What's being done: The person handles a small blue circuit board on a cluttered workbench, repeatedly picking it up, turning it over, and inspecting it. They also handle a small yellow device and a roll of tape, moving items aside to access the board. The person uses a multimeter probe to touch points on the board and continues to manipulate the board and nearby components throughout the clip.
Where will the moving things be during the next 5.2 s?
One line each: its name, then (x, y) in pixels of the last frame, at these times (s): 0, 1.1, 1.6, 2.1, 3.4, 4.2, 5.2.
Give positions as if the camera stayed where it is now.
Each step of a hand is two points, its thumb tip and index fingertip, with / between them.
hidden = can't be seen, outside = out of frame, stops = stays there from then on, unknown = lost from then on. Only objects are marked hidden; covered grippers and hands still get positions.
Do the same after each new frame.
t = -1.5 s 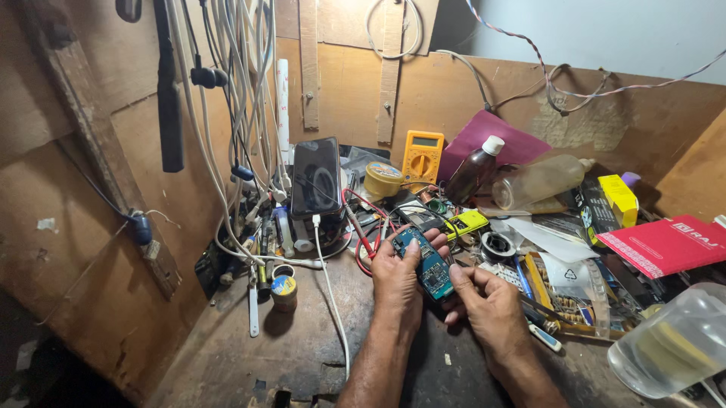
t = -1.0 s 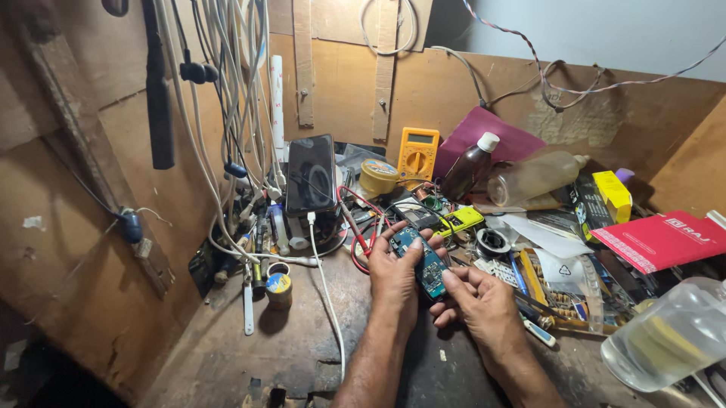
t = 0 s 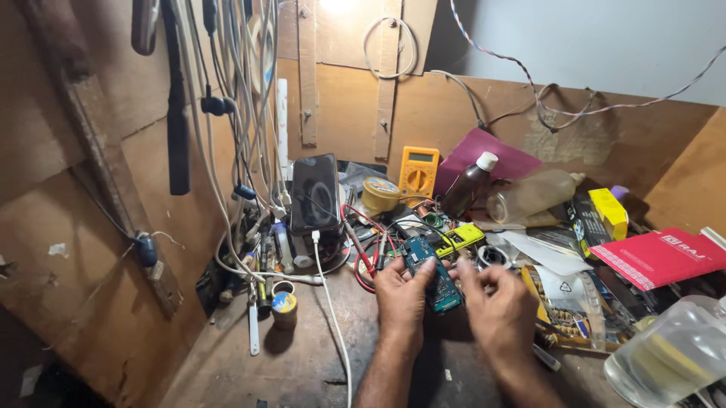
blue circuit board: (433, 275) (434, 274) (424, 271) (426, 273) (415, 269) (426, 268) hidden
yellow phone casing: (461, 238) (461, 238) (455, 239) (451, 234) (448, 250) (463, 239) (425, 263)
left hand: (433, 260)/(434, 253) (437, 266)/(433, 251) (427, 260)/(427, 249) (428, 262)/(423, 251) (427, 253)/(426, 247) (385, 245)/(426, 236) (386, 246)/(421, 242)
right hand: (460, 265)/(469, 278) (508, 251)/(506, 252) (474, 244)/(454, 222) (473, 230)/(467, 229) (469, 288)/(446, 230) (446, 232)/(441, 235) (406, 260)/(429, 256)

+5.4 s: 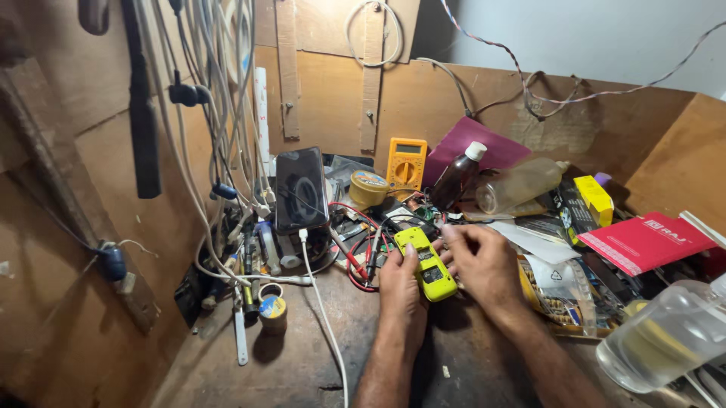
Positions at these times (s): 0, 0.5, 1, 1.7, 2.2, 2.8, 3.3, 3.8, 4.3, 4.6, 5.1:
blue circuit board: hidden hidden hidden (431, 270) (430, 262) (401, 264) (416, 273) (420, 275) (422, 272) (426, 267) (424, 255)
yellow phone casing: (425, 263) (430, 261) (444, 262) (449, 242) (477, 239) (462, 303) stops
left hand: (404, 245)/(422, 239) (408, 244)/(422, 234) (405, 244)/(422, 235) (415, 242)/(408, 222) (406, 241)/(418, 232) (371, 240)/(389, 234) (385, 239)/(409, 242) (393, 241)/(414, 245) (392, 242)/(415, 235) (421, 254)/(422, 234) (413, 243)/(417, 234)
right hand: (446, 231)/(442, 241) (447, 269)/(443, 265) (440, 277)/(442, 261) (451, 274)/(442, 266) (491, 255)/(476, 257) (495, 276)/(496, 263) (480, 278)/(487, 270) (483, 279)/(487, 271) (481, 260)/(489, 258) (488, 235)/(489, 231) (490, 250)/(491, 233)

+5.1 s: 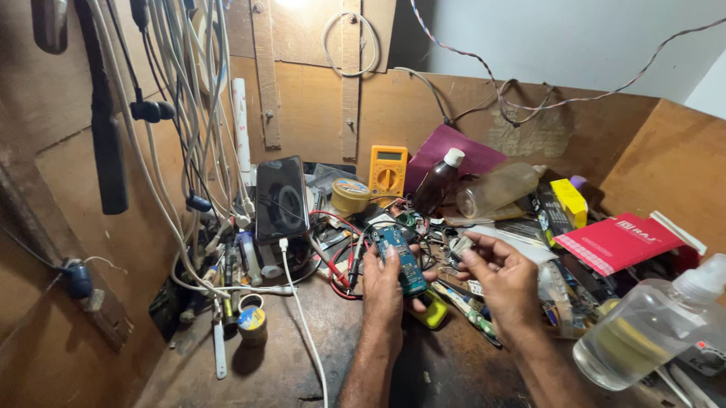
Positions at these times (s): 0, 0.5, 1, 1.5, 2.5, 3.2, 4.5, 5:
blue circuit board: (400, 260) (397, 252) (385, 250) (380, 249) (380, 250) (379, 252) (389, 258) (390, 261)
small silver phone component: (459, 247) (449, 266) (434, 312) (427, 329) stops
green and white toothbrush: (473, 316) (473, 316) (473, 316) (473, 316) (485, 324) (475, 330) (481, 376) (481, 376)
small blue and yellow flat tool: hidden hidden hidden hidden hidden (453, 291) (447, 286) (423, 272)
left hand: (389, 248)/(394, 239) (384, 253)/(393, 243) (401, 252)/(385, 238) (406, 264)/(373, 237) (407, 262)/(372, 239) (406, 263)/(373, 239) (393, 268)/(378, 239) (384, 267)/(376, 236)
right hand: (466, 253)/(467, 236) (452, 267)/(453, 247) (435, 310)/(437, 299) (471, 300)/(471, 292) (474, 319)/(483, 315) (461, 306)/(470, 304) (448, 292)/(462, 290) (428, 276)/(424, 255)

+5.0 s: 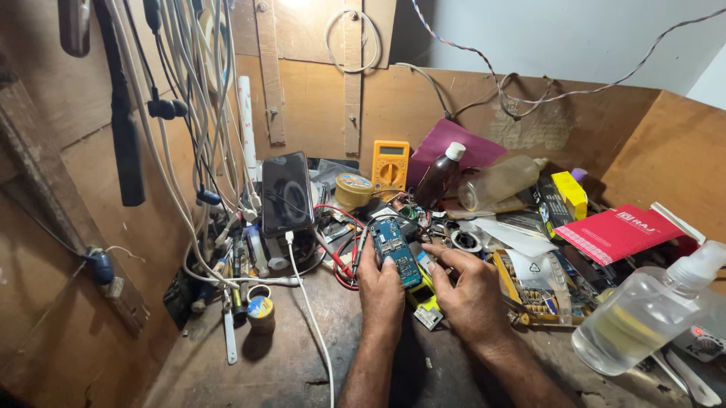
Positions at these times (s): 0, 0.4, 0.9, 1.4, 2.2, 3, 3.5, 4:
blue circuit board: (395, 252) (395, 252) (394, 252) (395, 252) (393, 247) (395, 249) (393, 248) (409, 256)
small blue and yellow flat tool: (427, 262) (424, 263) (427, 270) (427, 268) (425, 277) (431, 280) (432, 277) (438, 272)
left hand: (389, 258)/(381, 228) (389, 259)/(371, 225) (395, 261)/(370, 225) (399, 259)/(371, 225) (414, 247)/(376, 223) (412, 250)/(374, 230) (412, 245)/(376, 231) (388, 244)/(400, 229)
right hand: (432, 265)/(428, 245) (432, 267)/(426, 249) (429, 264)/(427, 245) (434, 269)/(426, 254) (428, 276)/(419, 262) (433, 275)/(421, 265) (431, 273)/(421, 264) (435, 271)/(424, 257)

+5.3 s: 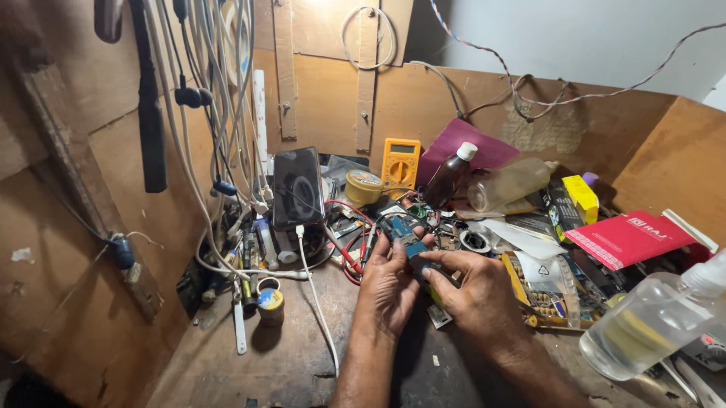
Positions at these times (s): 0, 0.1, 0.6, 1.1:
blue circuit board: (408, 245) (408, 245) (396, 241) (391, 247)
small blue and yellow flat tool: (446, 273) (445, 273) (428, 257) (422, 256)
left hand: (398, 238)/(403, 220) (398, 238)/(402, 220) (400, 242)/(388, 221) (393, 237)/(386, 225)

